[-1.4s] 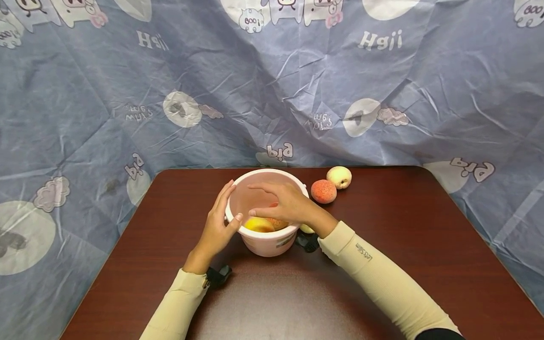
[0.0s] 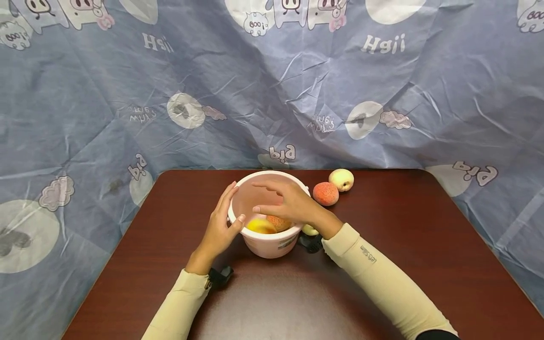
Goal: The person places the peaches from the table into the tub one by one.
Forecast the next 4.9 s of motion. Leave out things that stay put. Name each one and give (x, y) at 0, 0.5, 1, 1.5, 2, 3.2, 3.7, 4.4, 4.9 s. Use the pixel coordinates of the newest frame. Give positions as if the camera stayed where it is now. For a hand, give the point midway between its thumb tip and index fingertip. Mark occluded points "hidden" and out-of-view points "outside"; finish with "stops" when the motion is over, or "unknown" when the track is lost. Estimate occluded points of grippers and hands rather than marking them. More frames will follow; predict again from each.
right hand: (259, 197) (274, 191) (288, 195) (303, 198) (316, 206) (334, 219) (336, 222) (341, 223) (343, 226)

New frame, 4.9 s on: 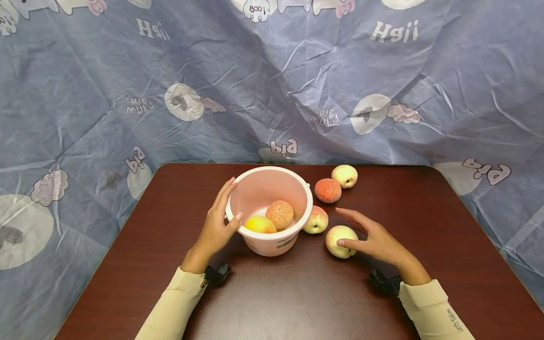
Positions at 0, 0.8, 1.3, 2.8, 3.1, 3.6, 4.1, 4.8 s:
pale yellow peach with pink blush: (342, 242) (342, 242) (342, 242) (343, 244) (343, 241) (345, 234) (345, 230) (347, 220)
right hand: (346, 226) (346, 234) (346, 237) (345, 242) (345, 240) (348, 232) (348, 227) (350, 220)

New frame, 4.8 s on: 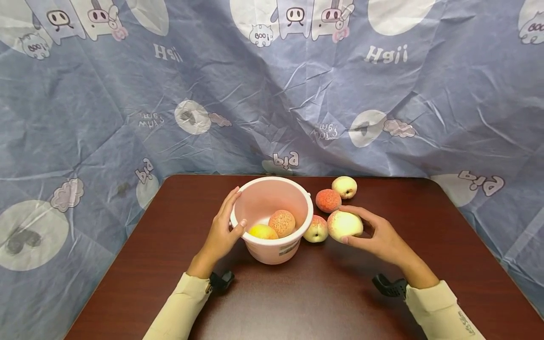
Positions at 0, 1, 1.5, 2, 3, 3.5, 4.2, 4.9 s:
pale yellow peach with pink blush: (345, 226) (346, 213) (338, 206) (328, 200) (298, 188) (283, 186) (272, 185) (272, 192)
right hand: (349, 225) (350, 210) (343, 204) (332, 199) (301, 186) (287, 182) (275, 181) (272, 189)

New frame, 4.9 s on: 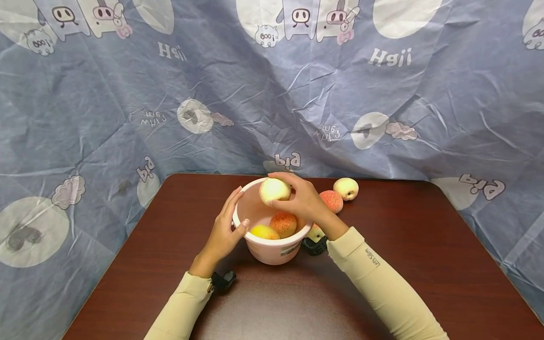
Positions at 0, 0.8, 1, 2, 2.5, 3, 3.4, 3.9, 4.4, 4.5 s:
pale yellow peach with pink blush: (275, 193) (274, 197) (273, 198) (265, 209) stops

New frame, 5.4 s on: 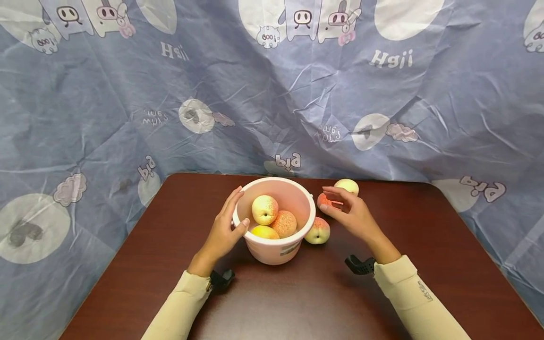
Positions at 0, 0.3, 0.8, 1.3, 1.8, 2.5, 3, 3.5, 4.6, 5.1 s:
right hand: (329, 198) (328, 202) (325, 209) (325, 213) (323, 217) (320, 223) stops

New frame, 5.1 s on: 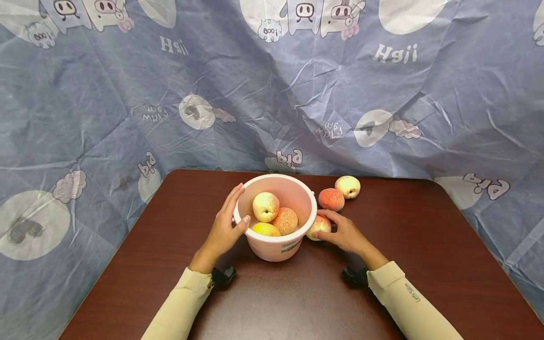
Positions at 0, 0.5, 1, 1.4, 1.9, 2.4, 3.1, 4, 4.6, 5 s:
yellow peach with red blush: (319, 228) (320, 225) (323, 221) (324, 220) (328, 214) (331, 207) (335, 204) (336, 197) (331, 195) (328, 193)
right hand: (321, 223) (322, 220) (325, 216) (327, 215) (332, 210) (336, 205) (340, 200) (344, 195) (339, 193) (335, 193)

